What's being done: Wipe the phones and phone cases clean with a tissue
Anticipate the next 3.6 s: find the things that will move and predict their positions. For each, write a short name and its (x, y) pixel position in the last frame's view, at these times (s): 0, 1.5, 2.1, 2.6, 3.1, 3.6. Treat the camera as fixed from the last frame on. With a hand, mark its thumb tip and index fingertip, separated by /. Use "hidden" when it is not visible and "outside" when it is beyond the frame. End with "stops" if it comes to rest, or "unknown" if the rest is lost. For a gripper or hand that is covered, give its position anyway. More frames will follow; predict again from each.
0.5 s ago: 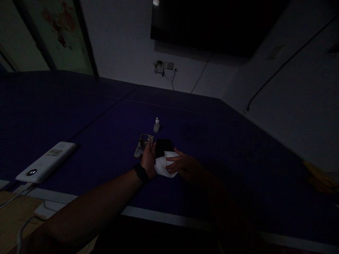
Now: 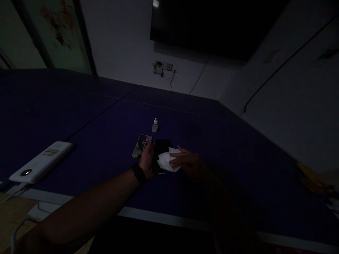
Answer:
blue smartphone: (161, 156) (163, 163) (163, 160) (163, 162) (160, 163) (158, 152)
white tissue: (169, 159) (171, 145) (178, 140) (173, 143) (166, 146) (160, 157)
left hand: (153, 141)/(165, 142) (167, 150)/(172, 157) (166, 149)/(172, 154) (166, 148)/(172, 154) (164, 147)/(171, 152) (160, 146)/(166, 152)
right hand: (179, 163)/(171, 169) (179, 159)/(166, 151) (185, 154)/(174, 144) (178, 159)/(166, 151) (175, 162)/(162, 154) (171, 171)/(156, 168)

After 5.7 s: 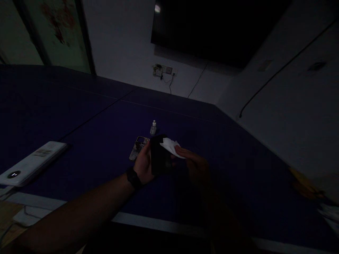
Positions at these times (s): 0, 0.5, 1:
blue smartphone: (160, 155) (166, 166) (162, 170)
white tissue: (172, 147) (173, 142) (162, 146)
left hand: (153, 141)/(167, 142) (164, 150)/(169, 148) (164, 150)/(169, 148)
right hand: (185, 158)/(175, 153) (184, 149)/(176, 141) (170, 161)/(158, 153)

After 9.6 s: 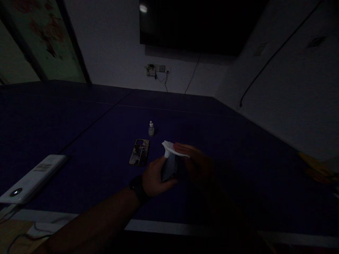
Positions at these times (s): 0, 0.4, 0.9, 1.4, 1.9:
white tissue: (173, 150) (173, 149) (166, 151) (168, 149) (170, 150)
left hand: (177, 182)/(174, 157) (174, 185)/(173, 157) (174, 188)/(175, 159) (170, 185)/(173, 156) (172, 195)/(174, 158)

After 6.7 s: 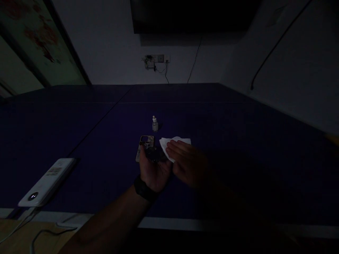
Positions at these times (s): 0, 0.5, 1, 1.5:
blue smartphone: (157, 154) (155, 155) (153, 156) (181, 146)
white tissue: (173, 147) (165, 150) (164, 156) (201, 134)
right hand: (170, 163)/(160, 152) (166, 166)/(155, 153) (166, 166)/(154, 160) (191, 134)/(188, 132)

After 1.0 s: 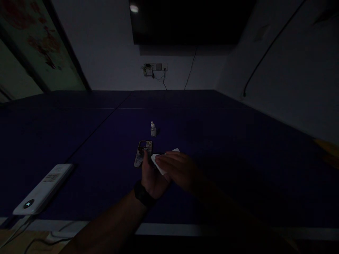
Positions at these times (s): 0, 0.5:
blue smartphone: (151, 161) (178, 151)
white tissue: (162, 161) (196, 139)
left hand: (149, 150)/(162, 155) (158, 150)/(192, 166)
right hand: (163, 171)/(152, 165) (187, 140)/(184, 138)

